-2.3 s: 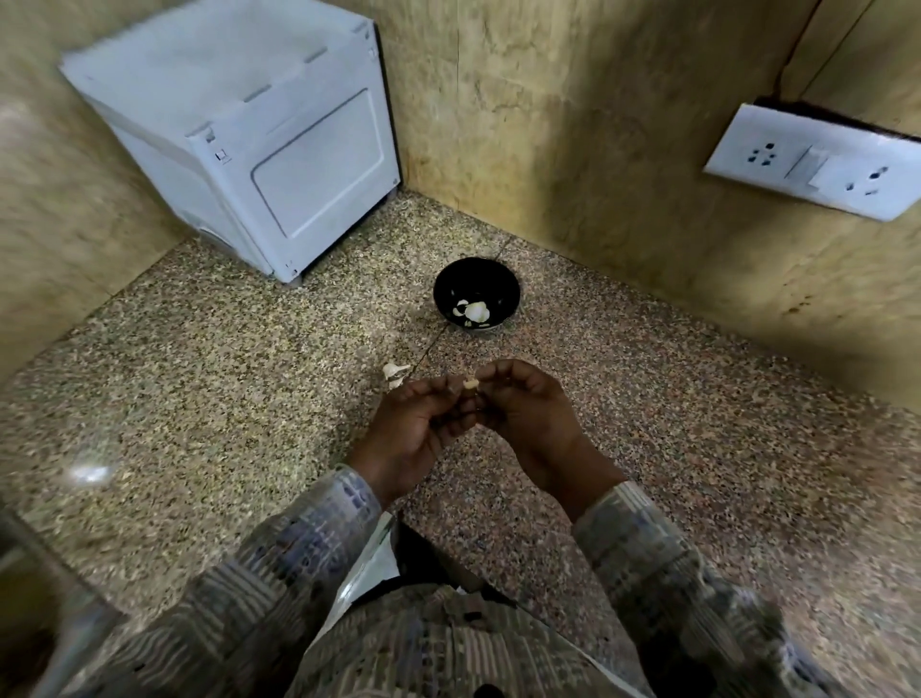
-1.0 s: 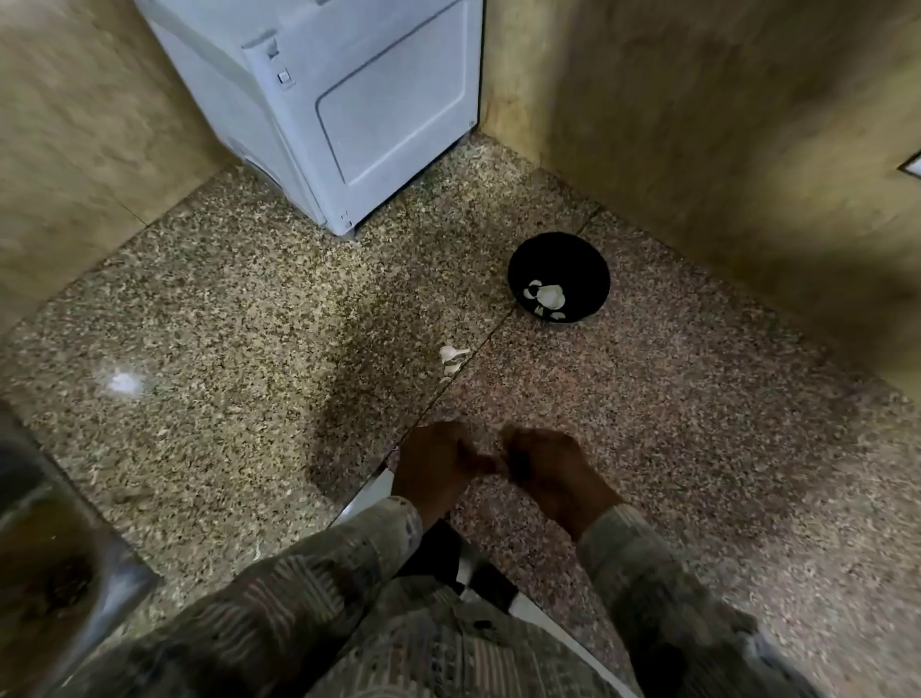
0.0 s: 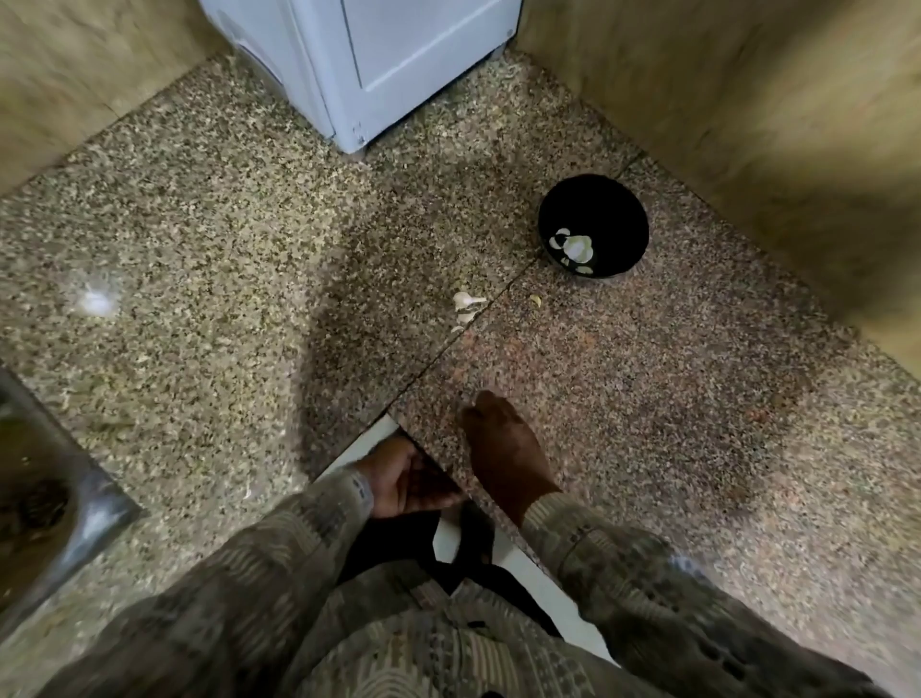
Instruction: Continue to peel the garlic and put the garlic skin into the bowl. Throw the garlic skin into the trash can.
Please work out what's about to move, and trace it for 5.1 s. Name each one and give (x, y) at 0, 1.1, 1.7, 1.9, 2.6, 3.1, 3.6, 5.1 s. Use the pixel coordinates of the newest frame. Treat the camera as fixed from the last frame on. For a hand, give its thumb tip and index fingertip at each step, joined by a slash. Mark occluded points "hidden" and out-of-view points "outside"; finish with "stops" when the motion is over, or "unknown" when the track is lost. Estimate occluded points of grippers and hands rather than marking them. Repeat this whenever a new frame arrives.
left hand: (428, 462)/(454, 486) outside outside outside outside outside outside (490, 462)/(462, 363)
right hand: (477, 436)/(469, 429) outside outside outside outside outside outside (544, 416)/(562, 368)

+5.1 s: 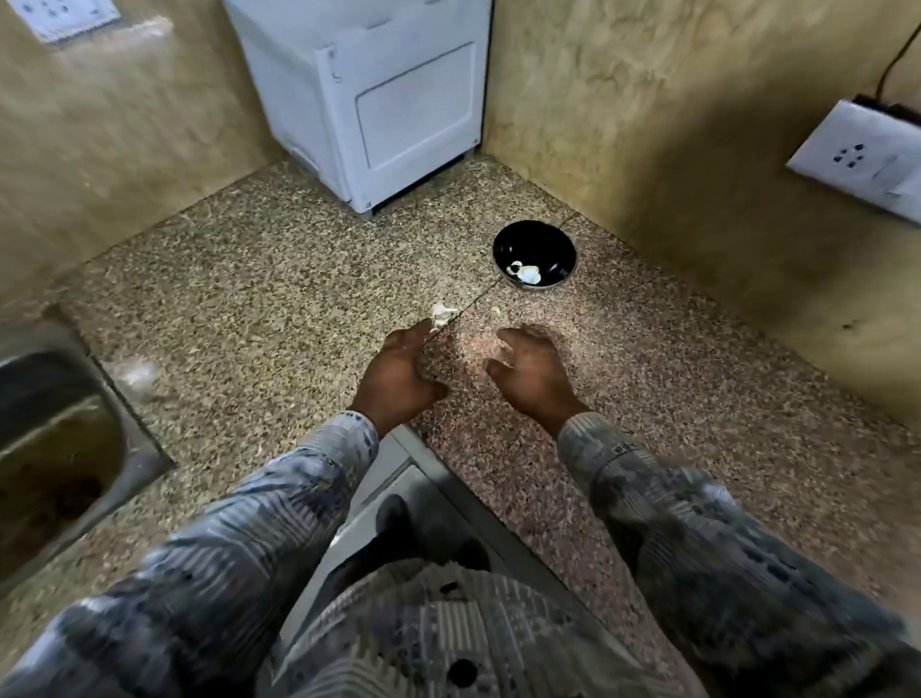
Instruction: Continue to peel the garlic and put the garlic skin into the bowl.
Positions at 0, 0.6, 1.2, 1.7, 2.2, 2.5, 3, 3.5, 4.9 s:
small garlic clove: (497, 311) (493, 309) (533, 271) (540, 263) stops
slender garlic clove: (437, 325) (438, 313) (453, 322) (477, 342) (482, 348) (481, 350) (486, 335) (508, 315) (523, 308)
left hand: (446, 394)/(426, 322) (432, 323)/(434, 320) (458, 334)/(461, 332) (477, 350)/(481, 347) (473, 350)/(477, 355) (476, 351)/(479, 355) (484, 341)/(483, 340) (499, 321)/(503, 322) (518, 314)/(523, 309)
right hand: (488, 363)/(503, 333) (500, 313)/(494, 308) (517, 264)/(519, 260) (477, 350)/(479, 356) (492, 354)/(492, 356) (492, 356)/(491, 360) (497, 344)/(491, 344) (522, 321)/(516, 321) (549, 311)/(546, 302)

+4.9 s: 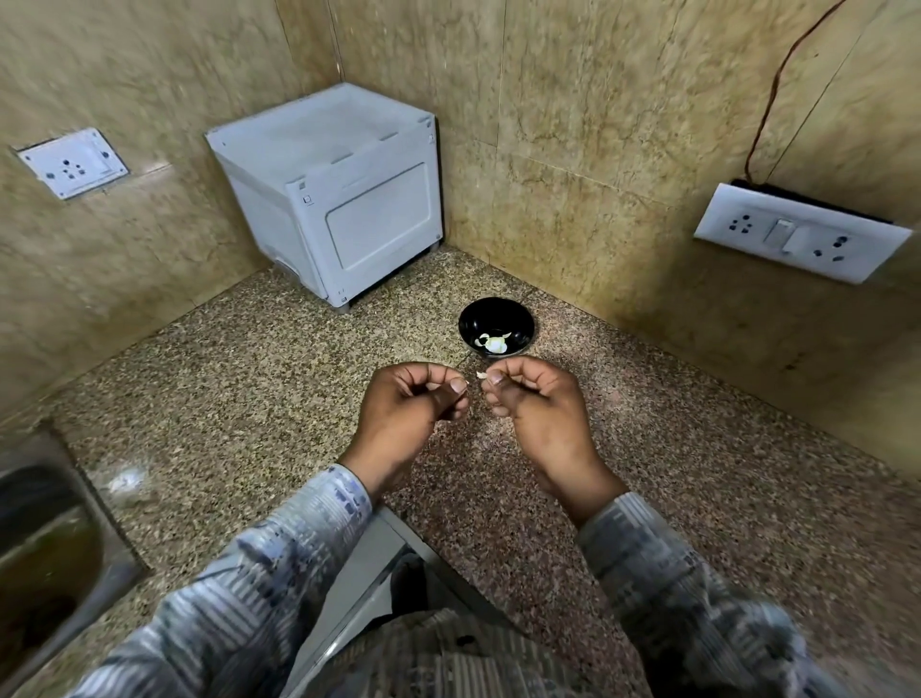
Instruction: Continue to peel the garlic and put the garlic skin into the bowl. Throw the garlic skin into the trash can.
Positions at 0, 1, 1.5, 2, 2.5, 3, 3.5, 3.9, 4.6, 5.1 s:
slender garlic clove: (466, 381) (460, 385) (471, 395) (462, 392) (459, 401) (460, 392) (460, 383) hidden hidden hidden
bits of papery garlic skin: (481, 376) (481, 389) (481, 396) (475, 396) (466, 408) (449, 407) (432, 406) (419, 405) (181, 641) outside
left hand: (463, 386)/(467, 382) (453, 395)/(460, 391) (463, 393)/(469, 392) (454, 398)/(460, 399) (452, 404)/(459, 410) (462, 397)/(463, 407) (440, 407)/(453, 405) (391, 422)/(409, 403) outside outside
right hand: (490, 382)/(485, 373) (475, 392)/(466, 387) (481, 398)/(480, 389) (480, 400)/(478, 390) (472, 415)/(467, 405) (466, 417)/(460, 414) (452, 411)/(450, 410) (427, 413)/(419, 401) (183, 662)/(167, 655) outside

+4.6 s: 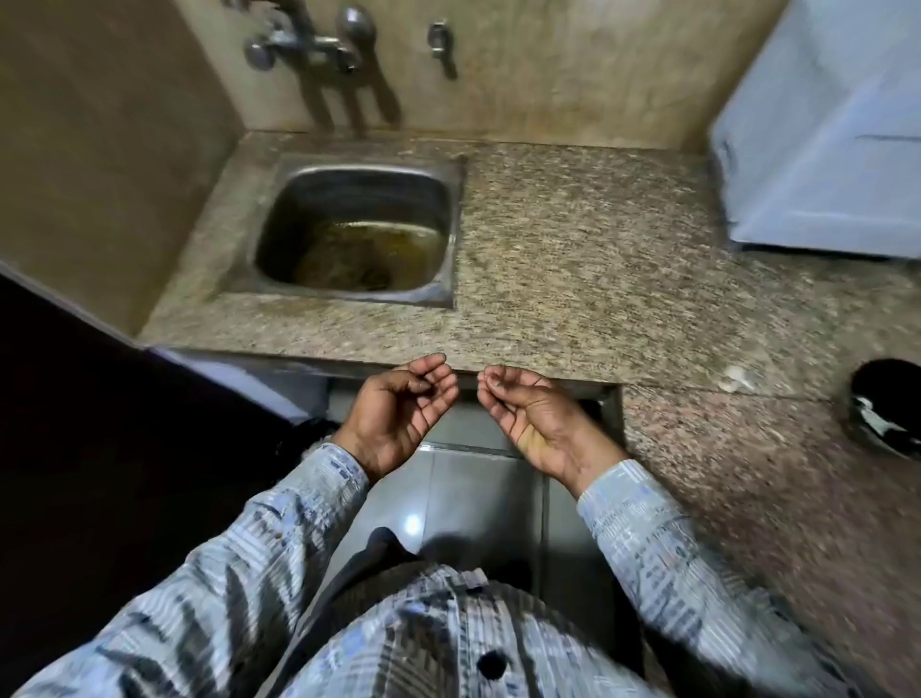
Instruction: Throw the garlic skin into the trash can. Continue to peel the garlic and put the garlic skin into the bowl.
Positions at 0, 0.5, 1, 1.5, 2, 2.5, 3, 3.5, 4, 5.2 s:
bits of papery garlic skin: (488, 376) (199, 411) (270, 446) (297, 453) hidden hidden hidden hidden hidden hidden
left hand: (419, 395)/(435, 365) (151, 444)/(172, 425) (232, 457)/(243, 452) (266, 458)/(285, 454) (267, 436)/(276, 433) (269, 469)/(257, 459) (243, 456)/(225, 423) (265, 400)/(256, 317) (438, 399)/(464, 306) (741, 388)/(741, 383)
right hand: (478, 388)/(477, 374) (211, 418)/(201, 409) (276, 444)/(267, 446) (294, 451)/(296, 456) unknown

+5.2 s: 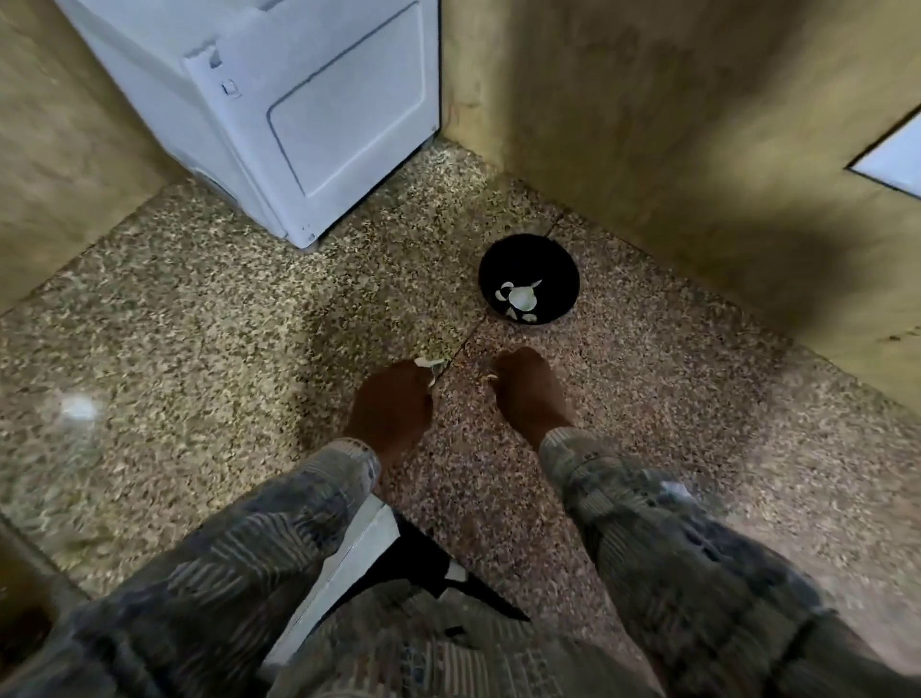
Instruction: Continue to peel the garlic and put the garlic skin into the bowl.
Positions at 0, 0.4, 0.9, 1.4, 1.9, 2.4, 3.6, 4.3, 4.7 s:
slender garlic clove: (492, 377) (515, 326) (516, 315) stops
plump garlic clove: (430, 379) (434, 378) (463, 400) (489, 406) (486, 410) (484, 414) (488, 395) (523, 397) (544, 412)
left hand: (431, 394)/(428, 382) (430, 381)/(426, 385) (448, 397)/(453, 395) (483, 403)/(487, 399) (482, 414)/(487, 414) (479, 410)/(481, 404) (483, 396)/(486, 393) (513, 409)/(520, 408) (535, 436)/(544, 433)
right hand: (497, 383)/(495, 377) (515, 333)/(509, 334) (492, 395)/(491, 377) (491, 409)/(494, 402) (491, 415)/(492, 408) (491, 415)/(490, 416) (492, 401)/(495, 400) (541, 419)/(541, 405) (573, 446)/(568, 436)

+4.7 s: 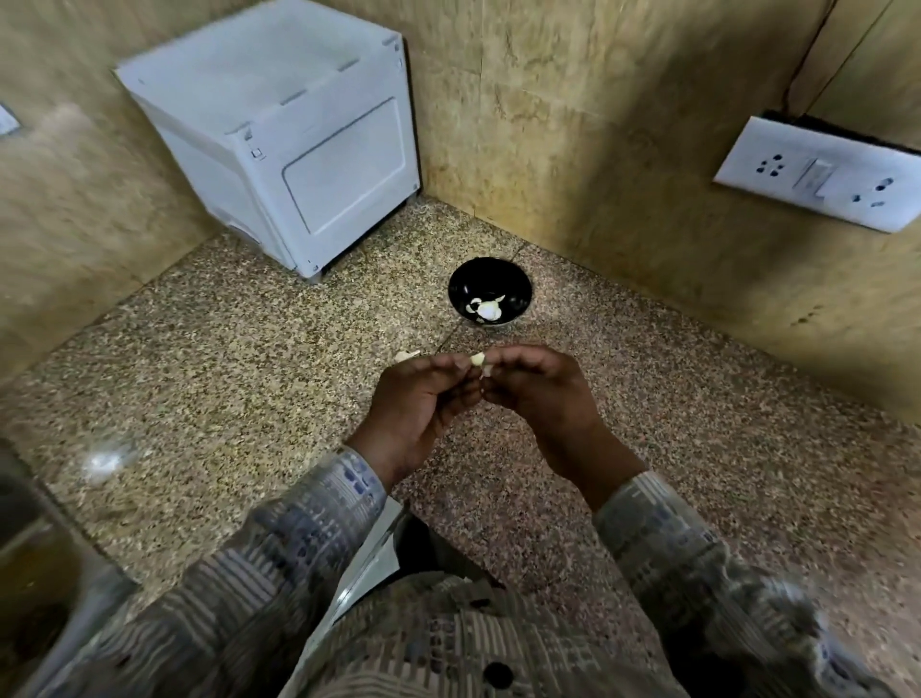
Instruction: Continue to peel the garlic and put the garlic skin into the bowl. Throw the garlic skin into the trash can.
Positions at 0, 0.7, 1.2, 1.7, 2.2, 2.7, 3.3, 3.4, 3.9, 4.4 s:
plump garlic clove: (478, 358) (469, 371) (466, 376) (463, 367) (463, 367) (463, 367) hidden hidden hidden hidden
bits of papery garlic skin: hidden hidden hidden (464, 389) (380, 431) outside outside outside outside hidden
left hand: (466, 368)/(472, 365) (465, 387)/(464, 381) (433, 407)/(438, 402) (414, 403)/(425, 412) (311, 452)/(340, 445) outside outside outside outside outside
right hand: (494, 372)/(486, 360) (477, 383)/(469, 380) (470, 385)/(464, 378) (468, 393)/(462, 382) (383, 436)/(376, 425) outside outside outside outside outside

